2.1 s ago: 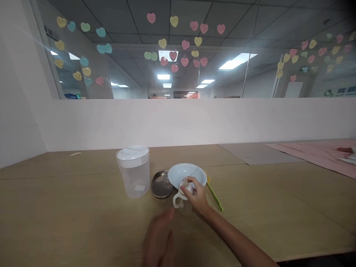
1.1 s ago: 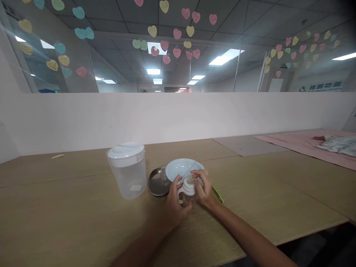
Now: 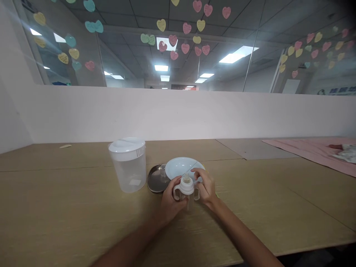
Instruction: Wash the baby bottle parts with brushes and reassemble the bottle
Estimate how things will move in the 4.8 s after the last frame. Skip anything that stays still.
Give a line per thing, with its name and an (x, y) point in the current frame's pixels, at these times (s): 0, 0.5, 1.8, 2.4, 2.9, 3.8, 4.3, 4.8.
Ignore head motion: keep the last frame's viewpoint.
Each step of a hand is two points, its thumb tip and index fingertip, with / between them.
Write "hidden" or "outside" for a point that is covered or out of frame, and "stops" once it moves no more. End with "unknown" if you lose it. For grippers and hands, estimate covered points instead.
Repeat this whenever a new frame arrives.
clear dome bottle cap: (162, 173) (162, 173) (162, 173) (162, 176) (183, 178) stops
right hand: (198, 182)/(191, 172) (193, 191)/(180, 179) (183, 188)/(185, 183) (183, 189)/(186, 183) (183, 191)/(186, 168) (183, 189)/(185, 169) (182, 187)/(184, 169) (182, 185)/(186, 169)

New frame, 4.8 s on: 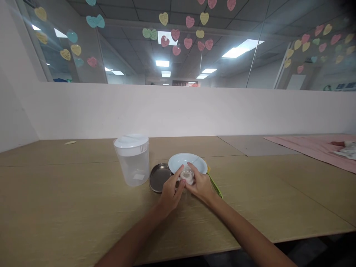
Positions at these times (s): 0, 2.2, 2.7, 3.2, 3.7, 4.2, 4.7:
clear dome bottle cap: (187, 172) (185, 172) (187, 171) (188, 171) (187, 173) (206, 164) (195, 171)
right hand: (185, 179)/(188, 164) (183, 181)/(188, 164) (184, 181)/(188, 164) (184, 181)/(187, 163) (186, 179)/(186, 164) (199, 170)/(207, 156) (193, 172)/(189, 172)

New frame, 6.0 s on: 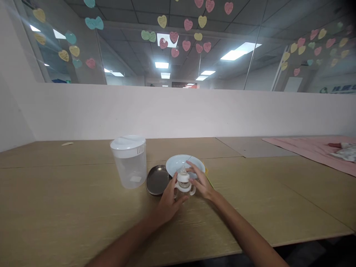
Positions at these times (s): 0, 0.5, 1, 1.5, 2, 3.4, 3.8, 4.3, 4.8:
clear plastic pitcher with white lid: (130, 162) (130, 162) (130, 162) (130, 162) (130, 162) (130, 162) (135, 158) (146, 159) (143, 161)
white screw collar ring: (183, 177) (197, 160) (206, 158) (194, 170) (199, 164) (196, 170) (196, 174) hidden hidden
silicone nipple with straw: (184, 171) (199, 158) (208, 158) (193, 168) (199, 162) hidden hidden hidden hidden
left hand: (186, 197)/(178, 174) (186, 196)/(179, 175) (186, 196)/(180, 176) (186, 196)/(181, 176) (186, 196)/(182, 177) (138, 164)/(113, 158) (145, 166)/(120, 154) (156, 172)/(140, 155) (154, 172)/(141, 156)
right hand: (188, 181)/(186, 164) (197, 166)/(198, 155) (204, 162)/(209, 155) (193, 175)/(192, 165) (194, 168)/(198, 163) (199, 173)/(195, 163) (199, 172)/(195, 164) (191, 177)/(192, 185) (190, 178)/(192, 186)

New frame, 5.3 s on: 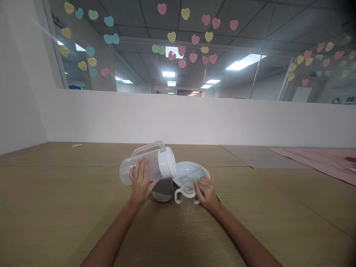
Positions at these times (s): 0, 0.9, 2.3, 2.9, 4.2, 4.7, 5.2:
clear plastic pitcher with white lid: (149, 165) (148, 165) (148, 166) (160, 165) (160, 167) stops
left hand: (159, 177)/(150, 161) (158, 178)/(151, 161) (158, 178)/(152, 161) (162, 183)/(146, 162) (164, 185)/(153, 167) (163, 185)/(154, 169) (164, 185)/(155, 170)

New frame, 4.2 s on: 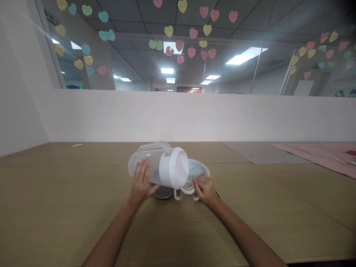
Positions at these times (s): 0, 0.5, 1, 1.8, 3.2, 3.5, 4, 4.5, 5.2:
clear plastic pitcher with white lid: (159, 165) (159, 166) (159, 166) (129, 162) (133, 163) stops
silicone nipple with straw: hidden hidden hidden hidden hidden hidden (188, 154) (187, 148) (181, 144)
yellow sponge brush with green handle: (216, 190) (216, 190) (216, 190) (216, 190) (215, 186) (222, 167) (206, 161) (205, 159) (201, 165)
left hand: (163, 183)/(151, 166) (163, 183)/(153, 167) (163, 183)/(154, 168) (142, 165)/(113, 161) unknown
right hand: (194, 181)/(198, 191) (195, 181)/(197, 190) (194, 181)/(198, 190) (195, 181)/(198, 191) (210, 181)/(209, 181) (222, 167)/(220, 169) (210, 168)/(206, 162) (208, 167)/(204, 159) (206, 170)/(201, 166)

